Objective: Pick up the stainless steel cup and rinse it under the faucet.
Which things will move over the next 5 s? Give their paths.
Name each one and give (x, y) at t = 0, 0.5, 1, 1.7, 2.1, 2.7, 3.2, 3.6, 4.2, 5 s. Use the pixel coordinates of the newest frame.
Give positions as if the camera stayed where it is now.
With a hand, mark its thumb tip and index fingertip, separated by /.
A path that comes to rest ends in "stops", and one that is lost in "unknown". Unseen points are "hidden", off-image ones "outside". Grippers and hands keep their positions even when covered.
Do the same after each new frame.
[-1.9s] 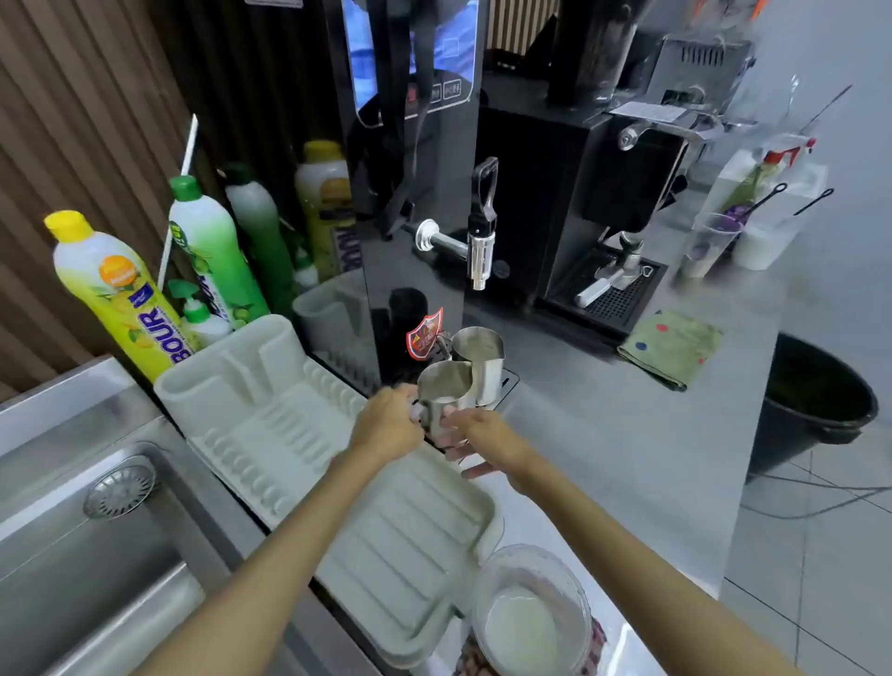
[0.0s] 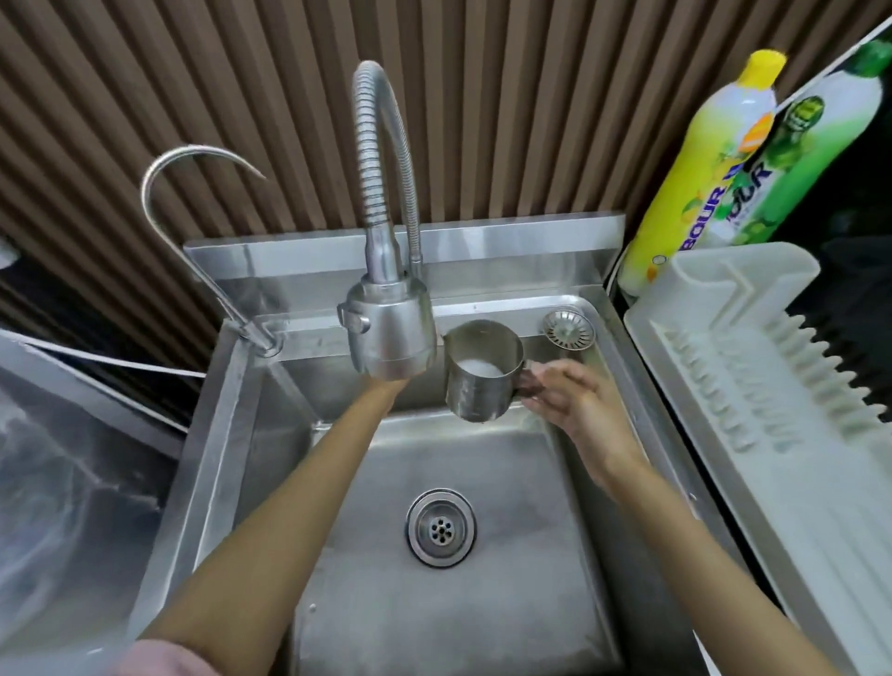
stainless steel cup: (482, 369) (480, 375) (467, 381) (403, 386) (437, 432) (438, 416) (452, 451) (424, 459) (411, 480) (436, 414)
right hand: (533, 375)/(532, 377) (527, 377)/(524, 383) (511, 380)/(514, 387) (452, 387)/(457, 399) (468, 382)/(484, 404) (472, 383)/(495, 412) (474, 387)/(498, 417) (471, 425)/(480, 453) (456, 428)/(451, 445) (469, 367)/(479, 380)

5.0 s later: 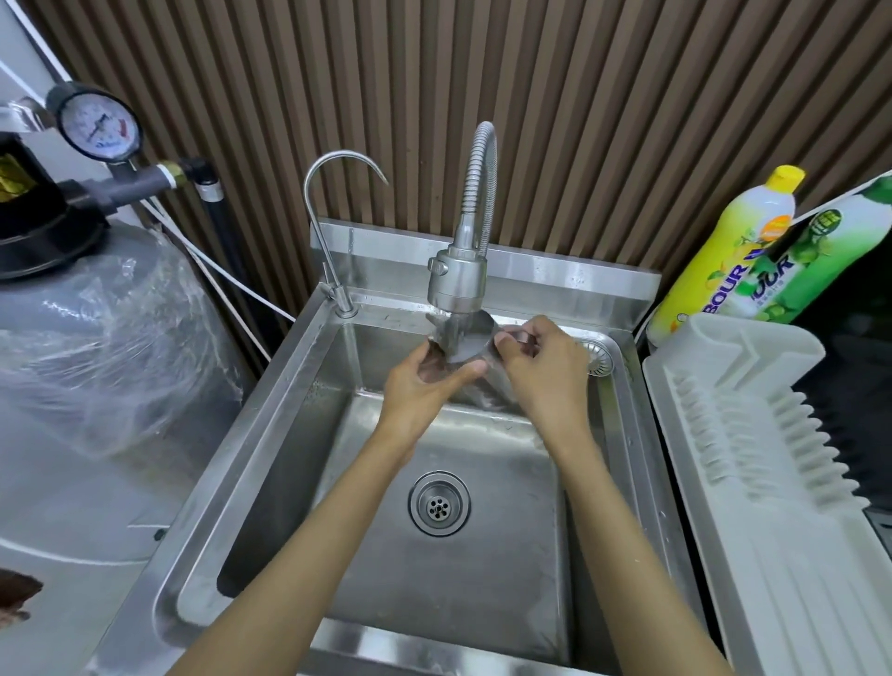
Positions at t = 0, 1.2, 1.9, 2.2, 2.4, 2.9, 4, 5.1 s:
stainless steel cup: (470, 357) (477, 370) (441, 353) (446, 344) (438, 344) (443, 337) (439, 356) (447, 358)
left hand: (487, 372)/(467, 344) (492, 361)/(468, 351) (398, 407)/(413, 344) (391, 414)/(428, 368) (387, 417)/(420, 367) (396, 405)/(413, 338) (473, 352)/(416, 315) (485, 352)/(429, 314)
right hand: (501, 328)/(505, 339) (511, 333)/(508, 346) (484, 363)/(483, 364) (472, 365)/(472, 364) (472, 373)/(463, 370) (479, 365)/(475, 365) (478, 348)/(479, 354) (486, 351)/(485, 356)

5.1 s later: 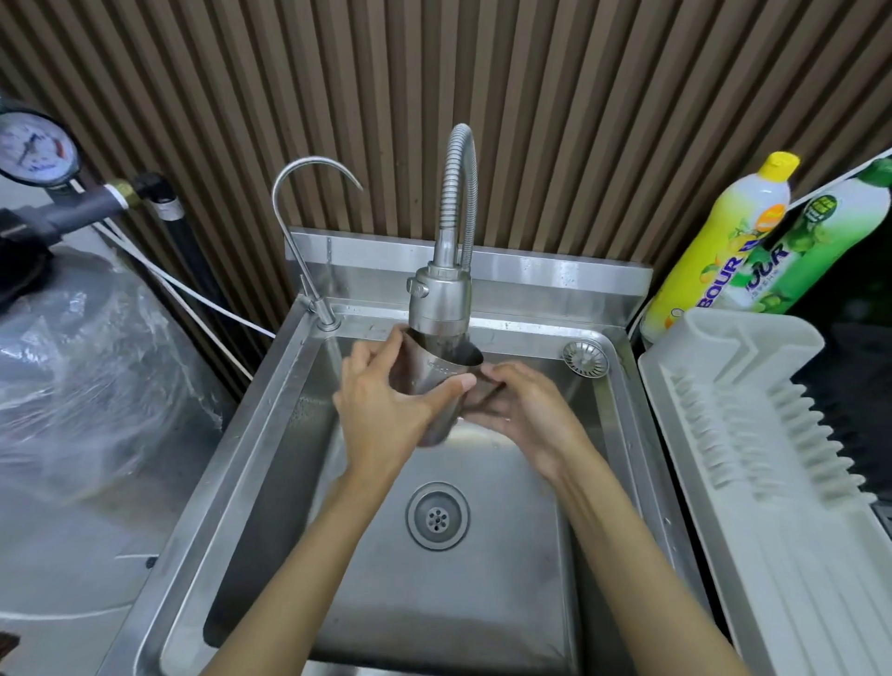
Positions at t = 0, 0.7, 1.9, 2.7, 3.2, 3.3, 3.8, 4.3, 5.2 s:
stainless steel cup: (435, 381) (460, 413) (461, 385) (434, 366) (429, 367) (432, 379) (432, 364) (429, 382) (541, 398)
left hand: (474, 375)/(412, 332) (489, 392)/(449, 377) (481, 385)/(446, 355) (462, 400)/(413, 323) (462, 399)/(416, 340) (467, 400)/(402, 333) (464, 389)/(420, 324) (395, 448)/(412, 412) (558, 421)/(541, 390)
right hand: (476, 370)/(476, 376) (495, 372)/(497, 383) (495, 346)/(504, 365) (469, 384)/(478, 395) (472, 370)/(484, 384) (472, 387)/(479, 395) (480, 372)/(489, 382) (445, 395)/(448, 395) (583, 439)/(573, 414)

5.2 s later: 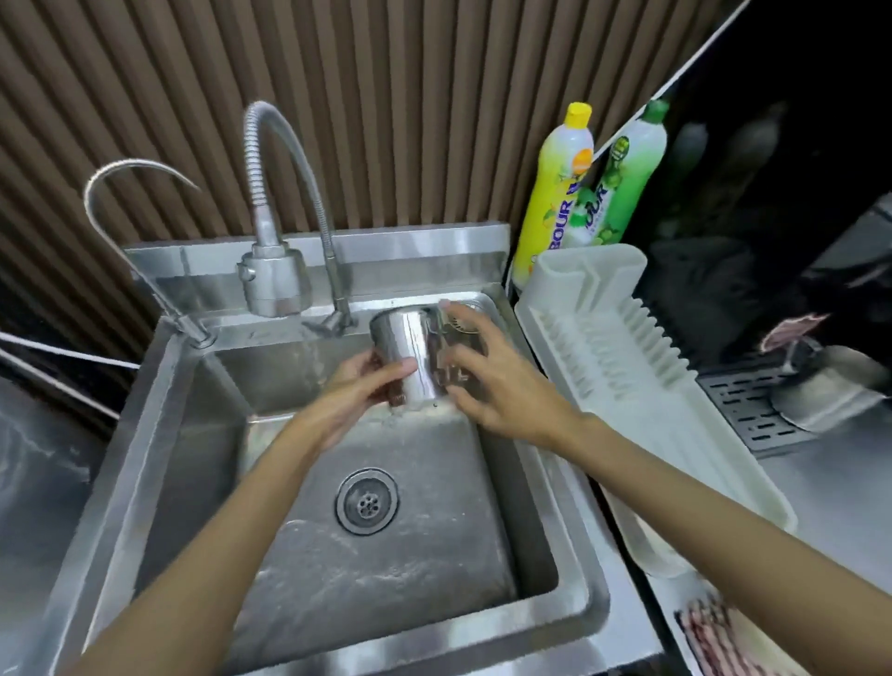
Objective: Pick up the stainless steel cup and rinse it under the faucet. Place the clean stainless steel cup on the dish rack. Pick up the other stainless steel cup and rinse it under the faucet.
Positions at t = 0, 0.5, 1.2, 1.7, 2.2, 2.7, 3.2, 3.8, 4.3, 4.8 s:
stainless steel cup: (410, 355) (631, 304) (620, 320) stops
stainless steel cup: (828, 389) (828, 389) (828, 389) (840, 383) (825, 385) (804, 384) (541, 324) (326, 382) (313, 357) (305, 359)
left hand: (422, 370)/(415, 350) (617, 330)/(602, 266) (597, 330)/(611, 285) (816, 366)/(871, 335) (848, 409)/(862, 409) (847, 425)/(819, 345) (578, 345)/(530, 301) (350, 368)/(300, 352) (339, 369)/(262, 323) (335, 378)/(256, 317)
right hand: (451, 382)/(439, 362) (632, 301)/(662, 268) (627, 334)/(645, 293) (824, 418)/(809, 412) (865, 393)/(824, 403) (858, 405)/(846, 417) (599, 310)/(604, 325) (354, 347)/(351, 360) (346, 351)/(352, 359) (340, 362)/(350, 365)

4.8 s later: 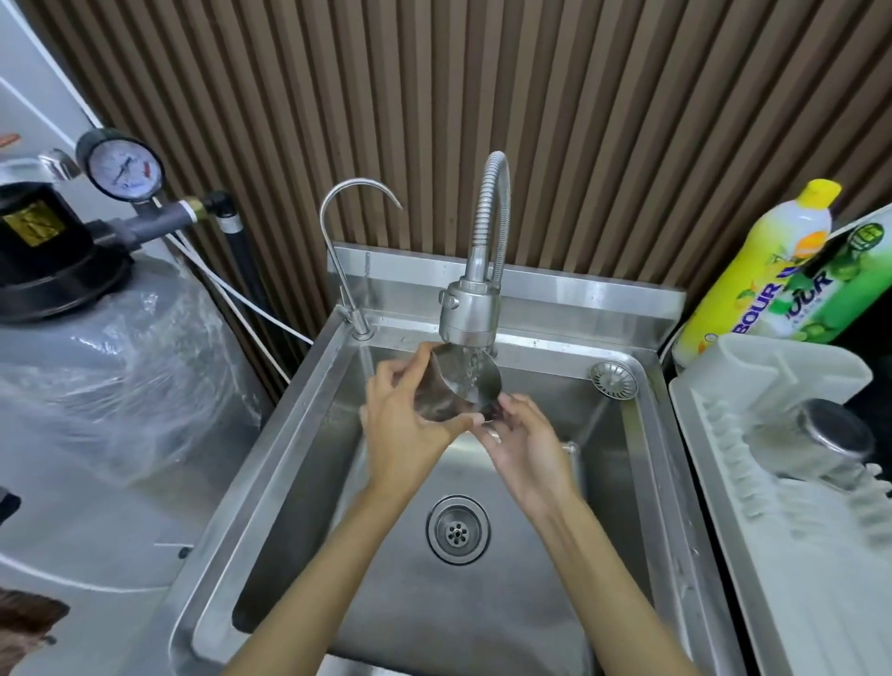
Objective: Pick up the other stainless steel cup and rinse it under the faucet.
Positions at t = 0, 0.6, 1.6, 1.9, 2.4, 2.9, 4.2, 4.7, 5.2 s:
stainless steel cup: (457, 383) (461, 404) (460, 374) (488, 429) (459, 434) (454, 426) (480, 395) (451, 368) (460, 379)
left hand: (489, 415)/(432, 336) (495, 423)/(434, 359) (482, 413)/(448, 343) (497, 435)/(477, 406) (488, 419)/(446, 388) (496, 423)/(445, 374) (485, 454)/(487, 413) (423, 434)/(445, 415) (487, 421)/(452, 354)
right hand: (492, 397)/(504, 405) (501, 407)/(501, 410) (494, 392)/(506, 403) (515, 395)/(518, 406) (501, 400)/(496, 406) (495, 399)/(493, 413) (515, 388)/(526, 392) (470, 389)/(465, 391) (503, 384)/(514, 399)

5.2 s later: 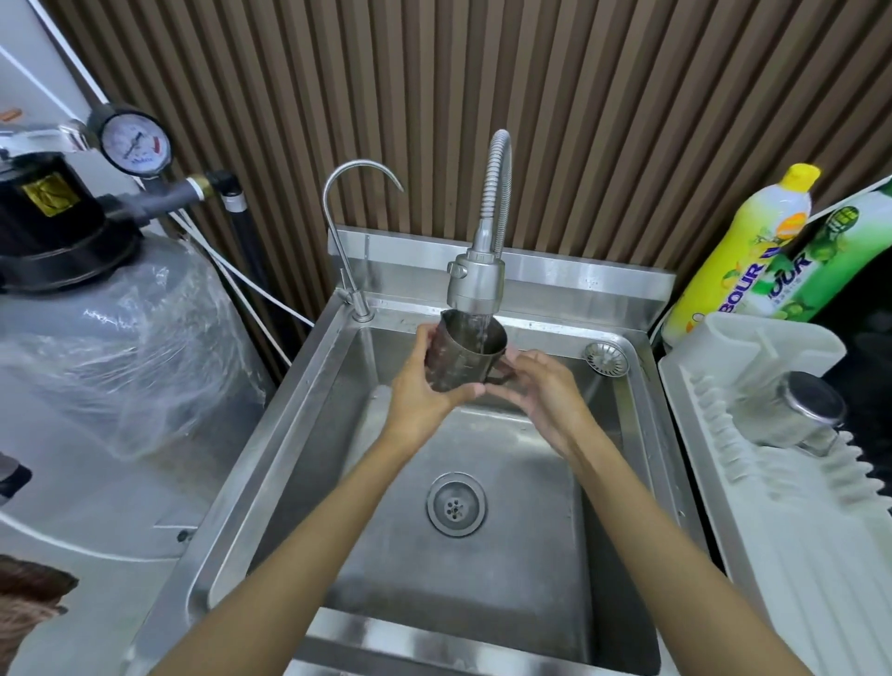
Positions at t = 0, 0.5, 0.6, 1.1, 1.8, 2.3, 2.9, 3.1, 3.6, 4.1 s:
stainless steel cup: (464, 351) (465, 342) (460, 336) (457, 343) (463, 374) (472, 347) (463, 362) (496, 406) (477, 390) (462, 363)
left hand: (491, 389)/(456, 327) (497, 376)/(465, 336) (487, 364)/(446, 299) (489, 372)/(454, 316) (490, 378)/(441, 320) (490, 376)/(454, 305) (491, 379)/(443, 316) (502, 378)/(479, 381) (517, 382)/(468, 349) (504, 373)/(451, 319)
right hand: (505, 355)/(516, 368) (504, 339)/(516, 349) (497, 344)/(510, 356) (495, 349)/(513, 361) (500, 364)/(516, 378) (503, 370)/(512, 385) (497, 371)/(496, 385) (512, 349)/(525, 375) (517, 372)/(510, 381) (499, 369)/(498, 379)

